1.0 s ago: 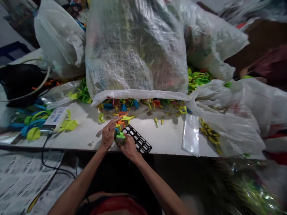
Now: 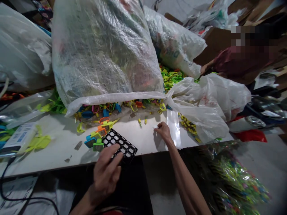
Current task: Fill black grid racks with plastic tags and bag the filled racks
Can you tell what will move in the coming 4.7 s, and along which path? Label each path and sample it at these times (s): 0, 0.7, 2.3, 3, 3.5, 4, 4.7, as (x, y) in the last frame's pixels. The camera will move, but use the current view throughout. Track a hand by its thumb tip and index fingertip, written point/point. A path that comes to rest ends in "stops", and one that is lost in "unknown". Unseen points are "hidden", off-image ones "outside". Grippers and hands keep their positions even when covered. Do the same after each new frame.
yellow-green square plastic tag: hidden hidden (37, 142) (134, 144) (151, 139) (156, 135) (162, 141)
small clear patterned plastic insert: (156, 131) (145, 146) hidden (152, 145) (167, 143) (169, 143) (176, 146)
left hand: (116, 162)/(122, 153) (144, 138)/(145, 141) (41, 148)/(44, 144) (135, 149)/(134, 144) (157, 147)/(154, 140) (161, 143)/(159, 136) (164, 142)/(161, 135)
right hand: (155, 129)/(156, 127) (147, 142)/(147, 142) unknown

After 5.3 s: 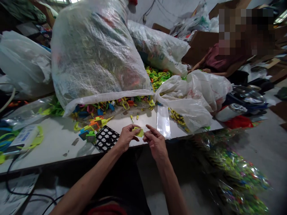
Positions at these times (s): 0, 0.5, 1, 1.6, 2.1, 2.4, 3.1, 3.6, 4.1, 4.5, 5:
yellow-green square plastic tag: (139, 132) (132, 135) (132, 137) (132, 136) (132, 137) (133, 137) (132, 138) (132, 137) (133, 139) stops
small clear patterned plastic insert: (146, 134) (139, 136) (140, 137) (141, 139) (140, 137) (141, 136) (142, 136) (141, 137) (141, 138) (141, 137) (139, 138)
left hand: (143, 128)/(141, 129) (129, 119)/(135, 132) (130, 120)/(136, 132) (129, 119)/(136, 133) (131, 120)/(137, 133) (131, 120)/(137, 134) (131, 121)/(137, 134) (130, 121)/(136, 134) (131, 122)/(137, 135) (131, 122)/(137, 135) (135, 124)/(138, 136)
right hand: (145, 132)/(146, 126) (138, 137)/(140, 133) (138, 137)/(141, 131) (141, 138)/(146, 139) (142, 136)/(144, 133) (142, 135)/(146, 135) (141, 136)/(143, 131) (140, 137)/(144, 135) (140, 137)/(144, 134) (143, 136)/(144, 133) (139, 137)/(142, 135)

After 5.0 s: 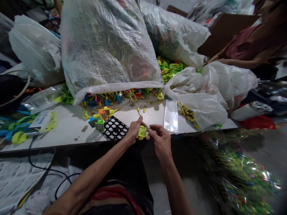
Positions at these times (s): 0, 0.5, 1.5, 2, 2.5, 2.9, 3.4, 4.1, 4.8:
small clear patterned plastic insert: (148, 130) (143, 133) (141, 136) (149, 135) (148, 136) (149, 136) (142, 136) (141, 138) (140, 136)
right hand: (148, 128)/(150, 127) (144, 131)/(144, 130) (144, 137)/(144, 137) (149, 146)/(142, 142) (150, 145)/(145, 142) (150, 144)/(145, 142) (145, 133)/(144, 132) (144, 133)/(144, 133) (142, 133)/(142, 133)

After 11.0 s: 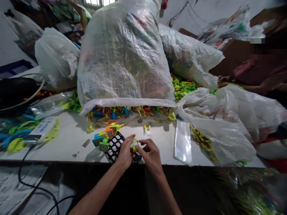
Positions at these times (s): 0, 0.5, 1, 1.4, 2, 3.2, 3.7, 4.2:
yellow-green square plastic tag: (135, 145) (135, 144) (128, 147) (126, 147) (126, 143) (132, 147) stops
small clear patterned plastic insert: (135, 144) (135, 143) (128, 146) (126, 146) (126, 142) hidden hidden hidden
small clear plastic cover: hidden hidden hidden hidden (137, 126) (133, 148) (131, 147) (133, 146)
left hand: (136, 137)/(135, 135) (140, 140)/(138, 136) (132, 141)/(131, 138) (130, 141)/(131, 138) (131, 137)/(130, 132) (130, 136)/(136, 136) stops
right hand: (139, 144)/(139, 142) (136, 148)/(138, 145) (126, 118)/(125, 118) (126, 120)/(127, 121) (138, 127)/(139, 132) (135, 146)/(134, 145) (133, 152)/(132, 145) (135, 153)/(133, 145)

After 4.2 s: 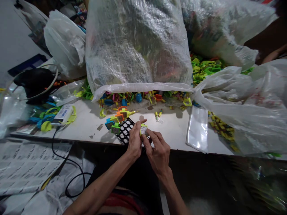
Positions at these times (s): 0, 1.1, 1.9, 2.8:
yellow-green square plastic tag: (143, 130) (146, 130) (148, 131) (153, 132)
small clear plastic cover: (143, 130) (146, 129) (148, 130) (153, 132)
left hand: (141, 121)/(147, 121) (145, 127)/(147, 122) unknown
right hand: (145, 136)/(144, 129) (148, 134)/(149, 129) (151, 132)/(154, 129) (153, 137)/(157, 127)

